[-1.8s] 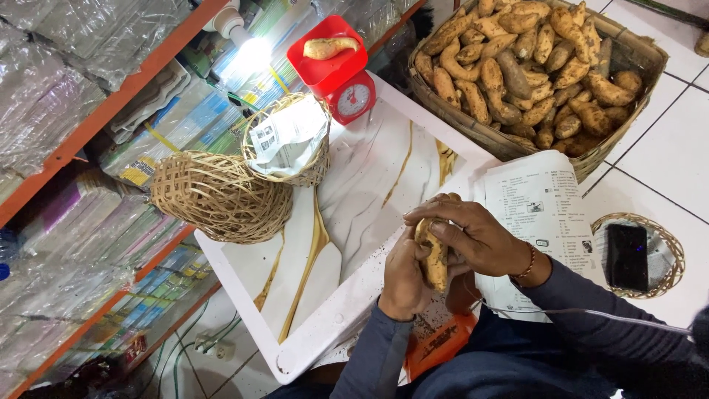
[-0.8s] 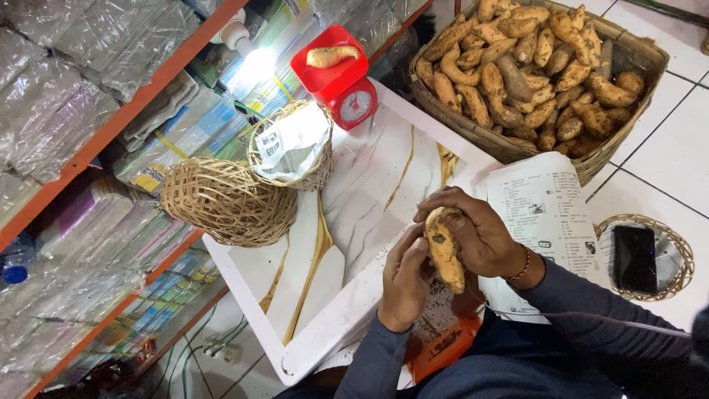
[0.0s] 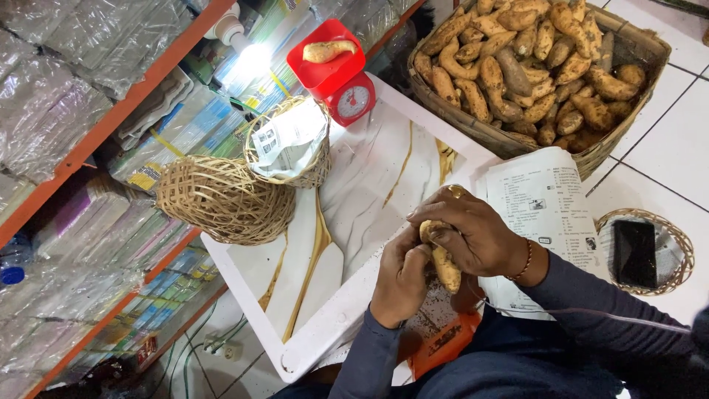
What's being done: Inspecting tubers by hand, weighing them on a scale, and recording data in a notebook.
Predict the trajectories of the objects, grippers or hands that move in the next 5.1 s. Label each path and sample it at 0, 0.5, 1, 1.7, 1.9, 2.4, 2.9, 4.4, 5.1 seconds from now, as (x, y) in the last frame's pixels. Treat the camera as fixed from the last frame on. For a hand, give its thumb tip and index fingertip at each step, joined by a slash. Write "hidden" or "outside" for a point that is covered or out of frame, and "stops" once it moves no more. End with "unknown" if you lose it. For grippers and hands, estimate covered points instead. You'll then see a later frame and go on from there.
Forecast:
curved yellow sweet potato: (442, 255) (440, 254) (430, 235) (425, 229) (422, 230) (422, 230) (422, 231) (410, 237) (416, 239)
left hand: (425, 249)/(445, 244) (426, 243)/(450, 231) (423, 248)/(422, 210) (427, 247)/(399, 212) (427, 248)/(396, 216) (426, 246)/(401, 212) (422, 243)/(406, 206) (408, 245)/(407, 216) (405, 251)/(415, 222)
right hand: (438, 229)/(411, 218) (437, 225)/(412, 217) (439, 239)/(404, 199) (444, 252)/(400, 209) (443, 246)/(401, 210) (445, 247)/(400, 212) (443, 238)/(398, 208) (434, 215)/(428, 217) (424, 236)/(400, 206)

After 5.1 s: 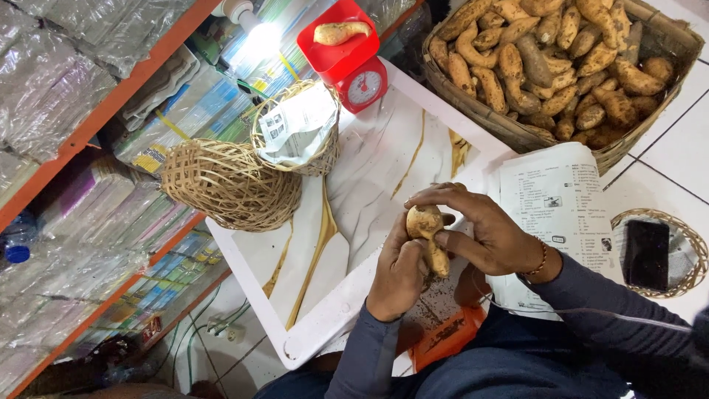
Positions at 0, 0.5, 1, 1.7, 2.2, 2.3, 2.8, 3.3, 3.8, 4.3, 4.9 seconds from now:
left hand: (415, 246)/(427, 216) (420, 244)/(433, 205) (420, 245)/(435, 211) (423, 242)/(447, 219) (423, 240)/(446, 215) (424, 242)/(447, 215) (424, 245)/(447, 218) (420, 247)/(442, 223) (423, 255)/(443, 218) (416, 249)/(423, 213) (413, 261)/(423, 217)
right hand: (438, 233)/(414, 200) (435, 233)/(412, 201) (445, 230)/(417, 201) (447, 231)/(418, 202) (445, 231)/(418, 202) (444, 230)/(417, 202) (441, 231)/(416, 201) (437, 235)/(415, 201) (443, 231)/(420, 200) (441, 243)/(425, 210) (438, 244)/(425, 214)

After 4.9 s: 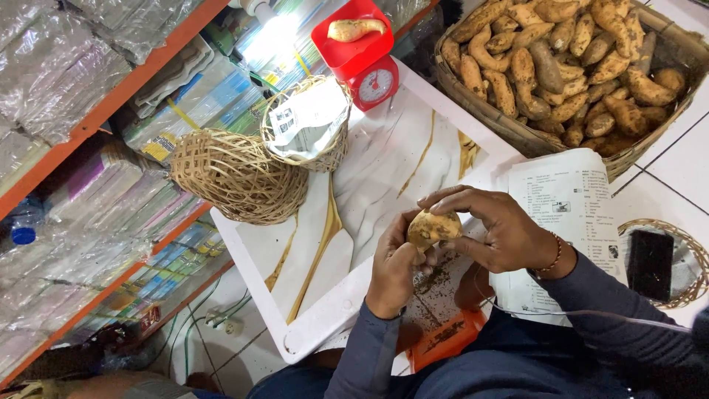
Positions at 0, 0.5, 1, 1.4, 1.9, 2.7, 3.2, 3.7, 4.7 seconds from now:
left hand: (420, 258)/(431, 215) (418, 235)/(414, 195) (416, 237)/(408, 195) (422, 239)/(414, 199) (420, 243)/(416, 205) (416, 234)/(405, 197) (419, 238)/(409, 203) (418, 244)/(416, 209) (417, 241)/(419, 210)
right hand: (447, 241)/(435, 211) (442, 230)/(425, 188) (447, 231)/(422, 190) (459, 227)/(424, 194) (462, 226)/(425, 192) (439, 236)/(415, 193) (447, 240)/(421, 194) (445, 234)/(415, 195) (455, 229)/(421, 193)

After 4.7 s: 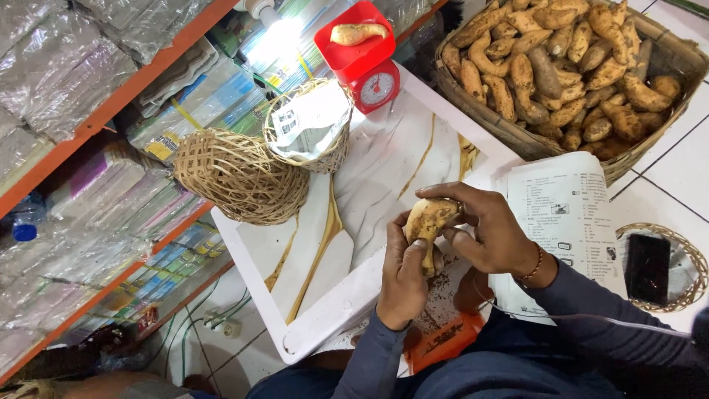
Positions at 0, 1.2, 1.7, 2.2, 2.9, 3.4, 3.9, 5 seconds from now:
curved yellow sweet potato: (427, 225) (440, 246) (430, 238) (416, 235) (415, 229) stops
left hand: (419, 241)/(420, 211) (413, 236)/(436, 244) (399, 232)/(419, 228) (395, 234)/(423, 209) (401, 232)/(411, 215) (403, 235)/(418, 221) (402, 231)/(413, 216) (409, 236)/(409, 217)
right hand: (456, 229)/(423, 194) (444, 233)/(423, 211) (446, 217)/(422, 196) (456, 206)/(443, 203) (440, 225)/(410, 200) (451, 219)/(417, 197) stops

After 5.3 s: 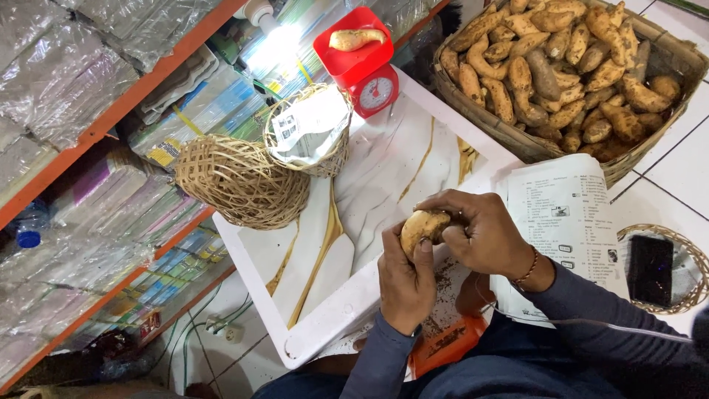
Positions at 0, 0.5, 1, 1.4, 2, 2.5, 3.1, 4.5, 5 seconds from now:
curved yellow sweet potato: (421, 231) (420, 234) (434, 245) (431, 238) (449, 237) (447, 232) (443, 241) (346, 32) (330, 53)
left hand: (418, 237)/(414, 219) (404, 242)/(421, 229) (436, 253)/(448, 236) (441, 253)/(451, 261) (429, 241)/(457, 264) (454, 256)/(442, 277) (454, 267)/(443, 254) (401, 255)/(390, 251) (405, 253)/(393, 251)
right hand: (454, 229)/(423, 210) (447, 213)/(414, 200) (442, 189)/(417, 210) (425, 225)/(412, 216) (443, 197)/(421, 213) (440, 213)/(430, 197) (429, 194)/(418, 224) (342, 48)/(348, 16) (336, 73)/(333, 41)

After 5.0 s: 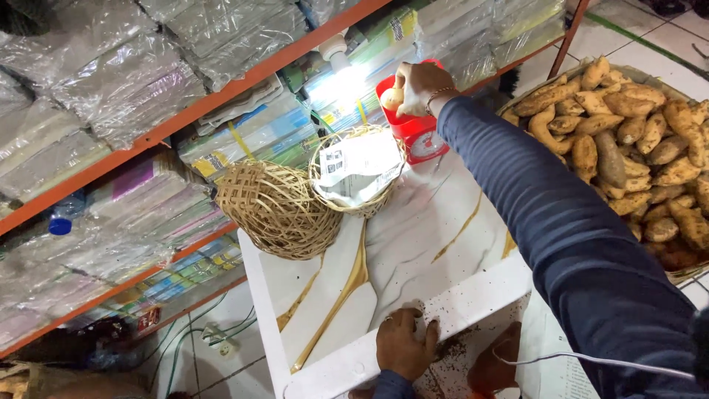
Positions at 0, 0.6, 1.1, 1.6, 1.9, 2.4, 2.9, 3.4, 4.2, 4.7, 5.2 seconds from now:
curved yellow sweet potato: (393, 99) (401, 105) (407, 107) stops
long grey-brown sweet potato: (609, 158) (609, 158) (609, 158) (609, 158) (617, 156) (630, 176) (535, 273) (500, 326) (495, 323) (485, 335) (500, 382)
left hand: (434, 322)/(420, 316) (434, 323)/(419, 318) (417, 319)/(421, 315) (429, 319)/(419, 314) (429, 318)/(417, 315) (426, 320)/(419, 329) (532, 322)/(501, 266) (516, 349)/(504, 349) (467, 335)/(474, 292) (448, 336)/(483, 326) (468, 363)/(516, 383)
right hand: (397, 121)/(400, 90) (399, 102)/(399, 94) (548, 93)/(532, 96) (633, 204)/(667, 234) (596, 178)/(627, 168) (632, 190)/(620, 164) (511, 301)/(525, 257) (490, 272)/(492, 296) (482, 298)/(483, 307) (466, 296)/(474, 305) (513, 293)/(511, 339)

